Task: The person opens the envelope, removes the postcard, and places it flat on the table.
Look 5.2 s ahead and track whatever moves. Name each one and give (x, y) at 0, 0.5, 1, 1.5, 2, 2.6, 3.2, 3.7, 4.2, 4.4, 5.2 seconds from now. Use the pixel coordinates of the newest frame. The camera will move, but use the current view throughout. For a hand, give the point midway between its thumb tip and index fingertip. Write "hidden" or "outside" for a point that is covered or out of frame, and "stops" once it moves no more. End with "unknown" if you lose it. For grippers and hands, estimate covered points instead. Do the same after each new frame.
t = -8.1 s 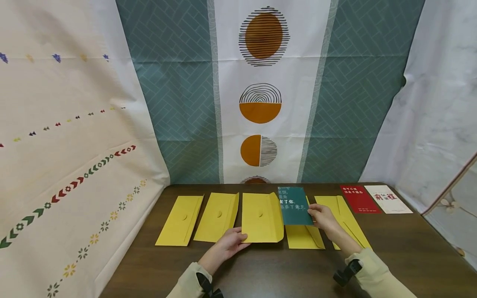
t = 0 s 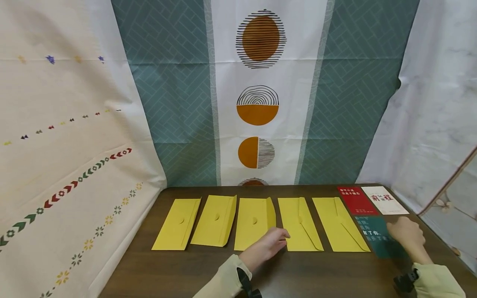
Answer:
left hand: (285, 235) (286, 233) (285, 232) (286, 231) (285, 229) (288, 229) (295, 231) (297, 233) (293, 228) stops
right hand: (392, 229) (352, 215) (316, 223) (309, 231) (310, 235) (311, 230) (309, 231) (310, 224) stops

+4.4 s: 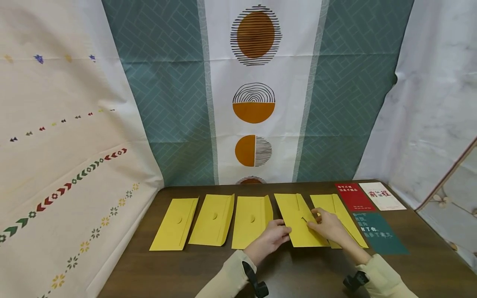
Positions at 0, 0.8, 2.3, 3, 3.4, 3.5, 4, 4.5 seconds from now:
right hand: (309, 219) (309, 220) (323, 209) (315, 213) (314, 212) (314, 213) (311, 214) (309, 216)

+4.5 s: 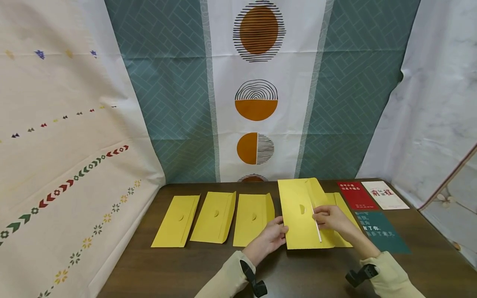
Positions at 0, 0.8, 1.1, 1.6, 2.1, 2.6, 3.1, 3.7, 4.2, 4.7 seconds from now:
white postcard with dark text: (317, 224) (319, 213) (320, 213) (320, 213) (320, 212) (317, 210) (319, 203) (325, 198) (326, 198) (329, 197)
left hand: (287, 223) (292, 229) (291, 231) (292, 233) (291, 233) (289, 232) stops
right hand: (311, 215) (316, 211) (317, 211) (319, 210) (322, 210) (321, 211) (330, 202) (339, 197) (339, 199) (343, 198)

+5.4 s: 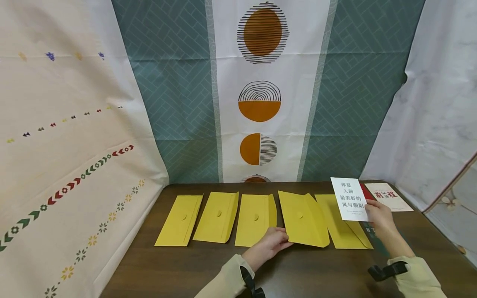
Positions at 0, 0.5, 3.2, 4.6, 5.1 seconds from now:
white postcard with dark text: (350, 199) (361, 199) hidden hidden hidden
left hand: (288, 235) (286, 235) (294, 234) (311, 229) (323, 233)
right hand: (365, 202) (375, 202) unknown

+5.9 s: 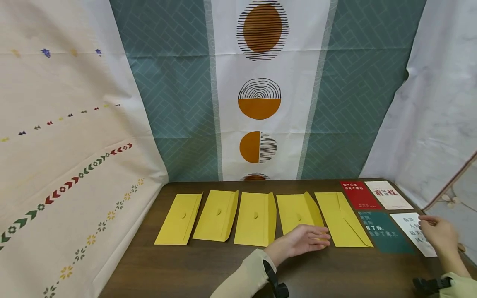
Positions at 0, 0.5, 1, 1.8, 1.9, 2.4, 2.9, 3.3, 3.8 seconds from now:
left hand: (325, 232) (328, 231) (332, 234) (333, 238) (333, 239) (340, 245) (342, 246) (338, 239) (339, 240)
right hand: (424, 220) (384, 213) (360, 219) (352, 227) (353, 228) (356, 233) (357, 231) (356, 234) (354, 239)

